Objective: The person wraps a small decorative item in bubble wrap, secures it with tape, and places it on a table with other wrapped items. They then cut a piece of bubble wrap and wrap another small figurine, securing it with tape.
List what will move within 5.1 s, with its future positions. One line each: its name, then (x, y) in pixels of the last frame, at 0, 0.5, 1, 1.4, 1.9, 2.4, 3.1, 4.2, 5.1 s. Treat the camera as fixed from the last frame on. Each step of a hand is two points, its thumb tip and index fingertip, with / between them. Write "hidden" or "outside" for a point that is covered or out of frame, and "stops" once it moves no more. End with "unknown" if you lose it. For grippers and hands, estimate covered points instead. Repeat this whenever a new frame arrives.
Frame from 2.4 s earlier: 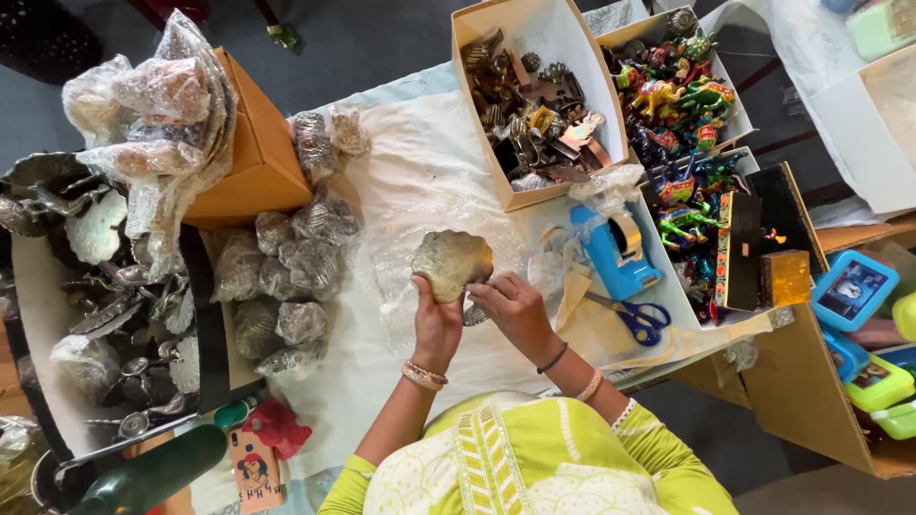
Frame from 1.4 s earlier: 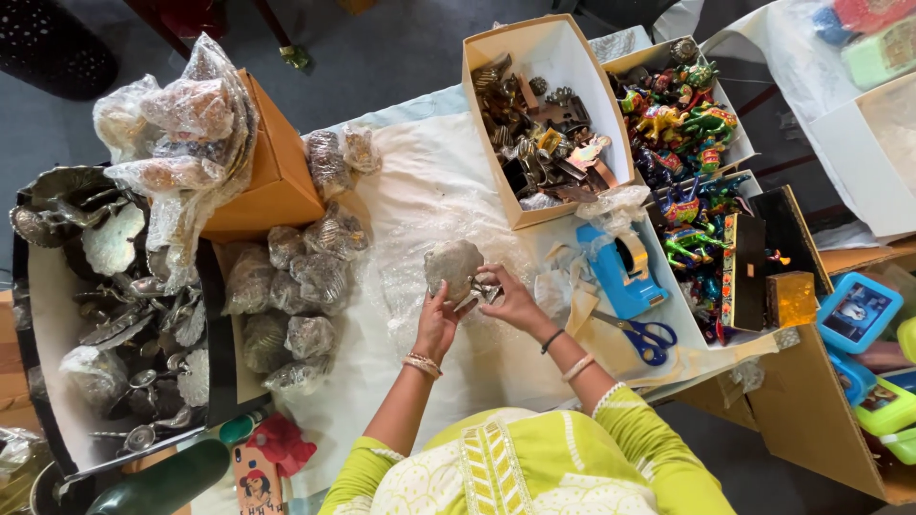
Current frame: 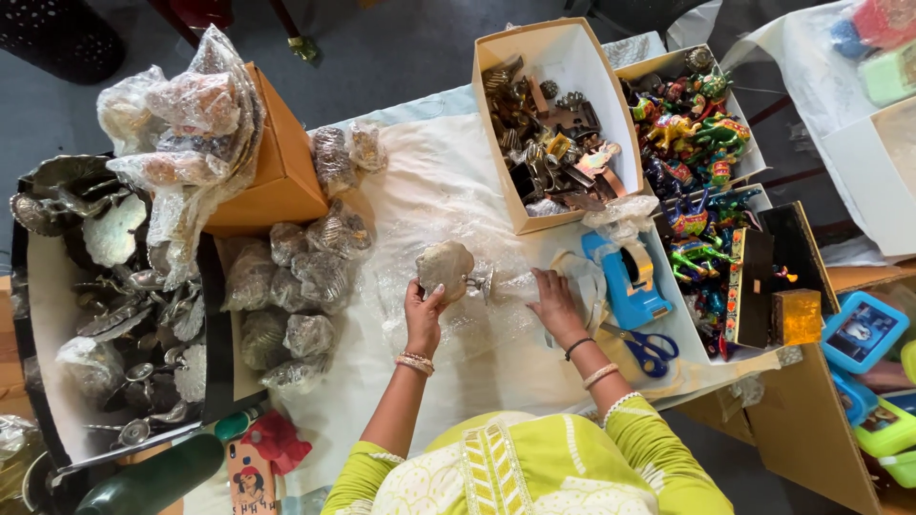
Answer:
clear bubble wrap sheet: (458, 293) (451, 288) (435, 291) (436, 294) (431, 288) (428, 291) (458, 272) (444, 280) (457, 275)
left hand: (442, 287)/(432, 274) (438, 288)/(426, 280) (439, 285)/(426, 277) (431, 288)/(422, 280) (410, 293)/(392, 272) (419, 358)/(428, 344) (463, 255)/(447, 249) (449, 250)/(437, 259) (454, 283)/(460, 260)
right hand: (526, 302)/(532, 267) (471, 227)/(475, 192) (453, 263)/(454, 255) (451, 310)/(441, 295) (448, 295)/(438, 284) (445, 306)/(437, 295) (454, 291)/(459, 279) (450, 287)/(452, 267) (509, 269)/(529, 237)

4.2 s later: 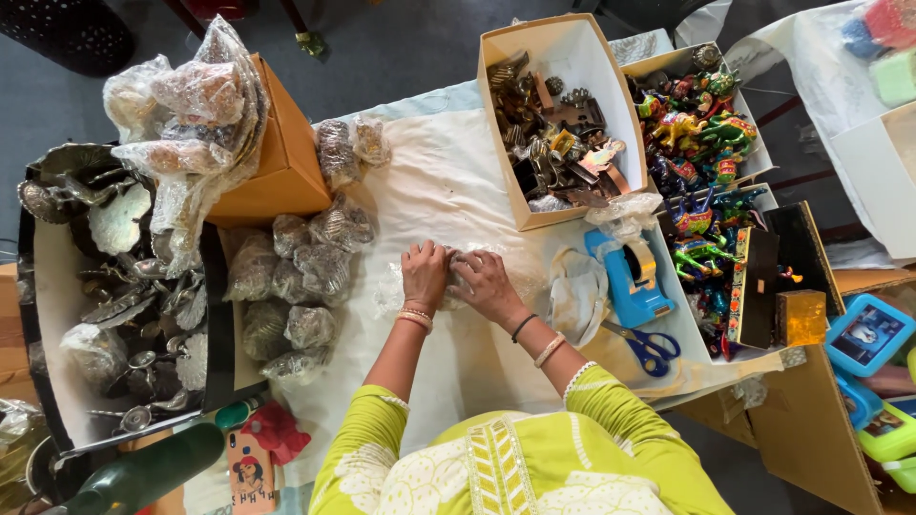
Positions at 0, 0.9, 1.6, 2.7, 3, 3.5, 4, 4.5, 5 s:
left hand: (452, 251)/(441, 259) (458, 284)/(464, 261) (461, 287)/(468, 262) (459, 279)/(478, 246) (464, 280)/(475, 245) (466, 279)/(473, 243) (469, 278)/(479, 257) (472, 280)/(477, 263) (474, 281)/(463, 244)
right hand: (453, 288)/(455, 269) (513, 271)/(533, 239) (502, 243)/(512, 224) (483, 291)/(473, 274) (478, 275)/(470, 253) (476, 274)/(466, 264) (504, 279)/(516, 253) (489, 280)/(488, 268) (482, 277)/(478, 270)

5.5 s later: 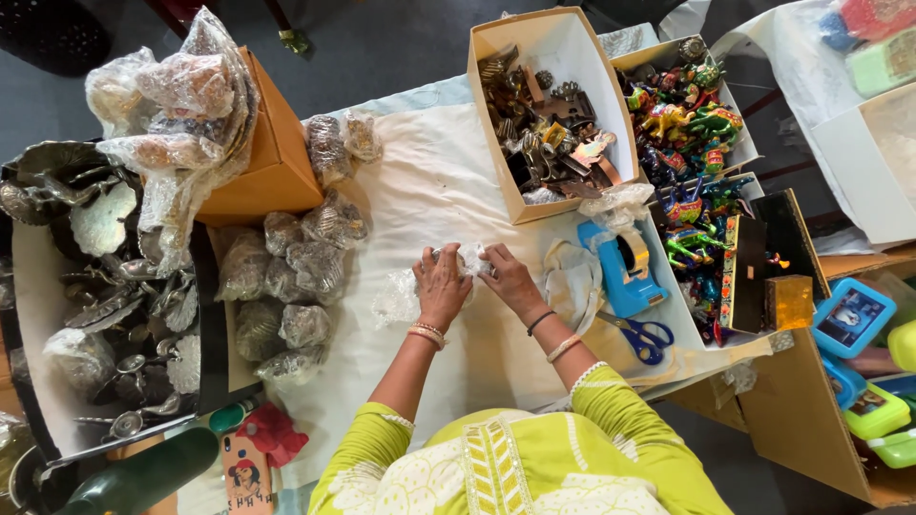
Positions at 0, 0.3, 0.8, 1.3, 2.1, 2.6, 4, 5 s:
silver scalloped metal ornament: (457, 267) (456, 269) (456, 272) (456, 271) (459, 273) (447, 282) (449, 283) (453, 288)
left hand: (470, 279)/(458, 244) (471, 277)/(459, 246) (472, 281)/(463, 251) (471, 283)/(464, 255) (469, 260)/(464, 253) (433, 245)/(424, 228) (431, 280)/(427, 265) (446, 279)/(458, 266)
right hand: (479, 277)/(482, 257) (476, 267)/(480, 263) (480, 262)/(483, 237) (480, 268)/(476, 263) (469, 277)/(471, 252) (477, 280)/(451, 264) (479, 283)/(450, 266) (456, 280)/(454, 263)

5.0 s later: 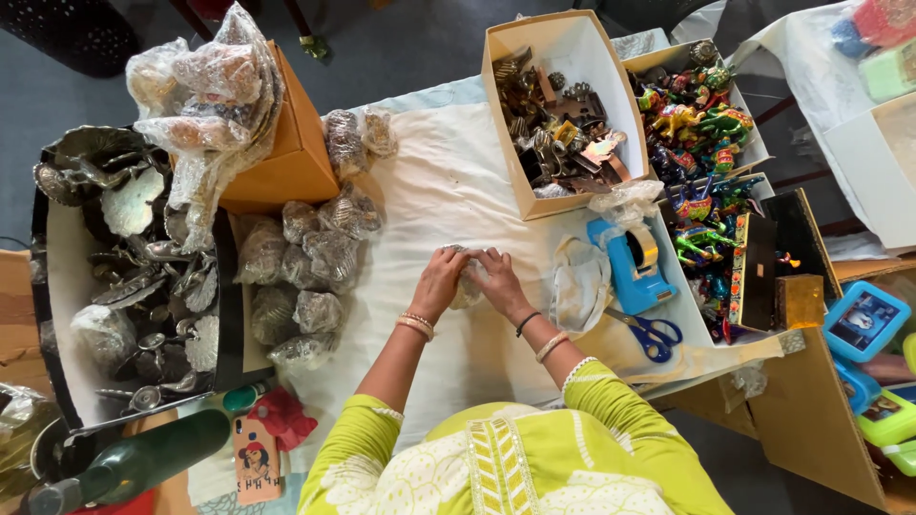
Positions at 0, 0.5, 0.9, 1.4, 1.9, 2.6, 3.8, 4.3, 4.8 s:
silver scalloped metal ornament: (464, 278) (457, 280) (458, 279) (454, 274) (454, 276) (454, 271) (457, 266) stops
clear bubble wrap sheet: (464, 278) (455, 280) (458, 279) (451, 274) (451, 276) (453, 273) (457, 264) stops
left hand: (457, 268)/(469, 255) (432, 280)/(435, 255) (444, 267)/(437, 256) (424, 267)/(426, 263) (429, 263)/(426, 266) (450, 304)/(440, 289) (447, 275)/(443, 247) (455, 273)/(459, 248) (454, 270)/(460, 258)

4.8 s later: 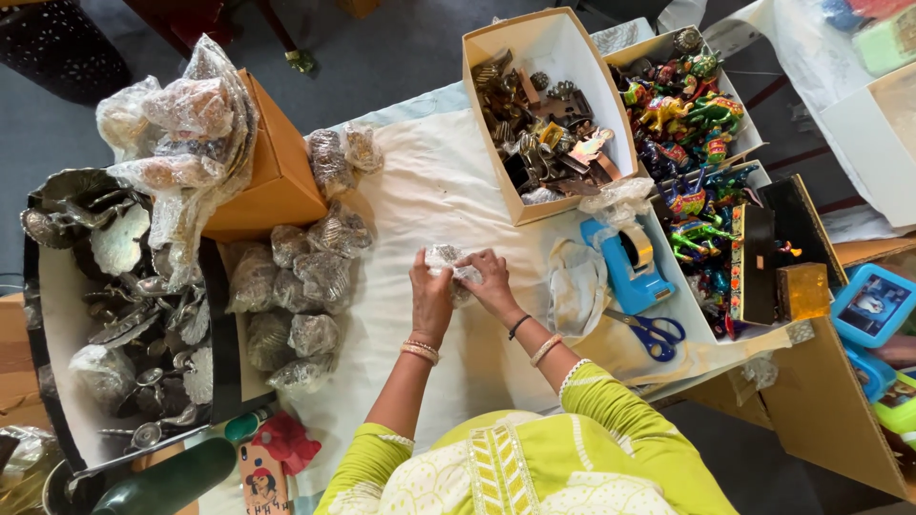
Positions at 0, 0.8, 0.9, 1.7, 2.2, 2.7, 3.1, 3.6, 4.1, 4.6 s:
left hand: (446, 283)/(451, 270) (452, 289)/(458, 276) (452, 288)/(457, 277) (467, 302)/(454, 269) (473, 302)/(452, 267) (459, 294)/(452, 268) (456, 297)/(452, 269) (456, 297)/(452, 271) (470, 300)/(452, 272) (468, 287)/(456, 273)
right hand: (459, 283)/(459, 265) (466, 271)/(469, 268) (468, 275)/(469, 269) (464, 269)/(467, 262) (461, 268)/(464, 261) (487, 289)/(489, 253) (491, 292)/(490, 271) (486, 276)/(481, 253) (464, 282)/(453, 266) (488, 286)/(482, 270)

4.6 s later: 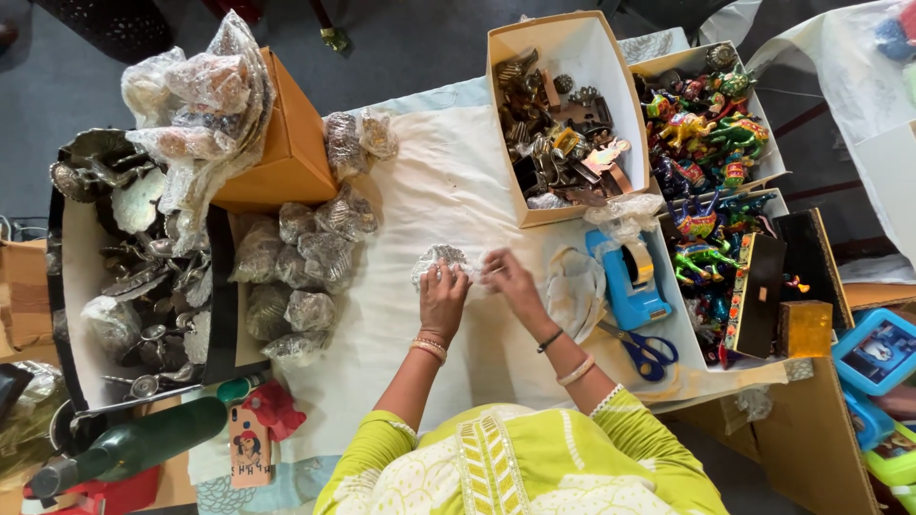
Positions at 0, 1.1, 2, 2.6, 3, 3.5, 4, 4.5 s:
right hand: (488, 282)/(484, 265) (470, 266)/(469, 249) (470, 271)/(469, 264) (466, 265)/(467, 255) (461, 262)/(465, 256) (461, 252)/(462, 245) (465, 261)/(463, 245) (468, 259)/(464, 246)

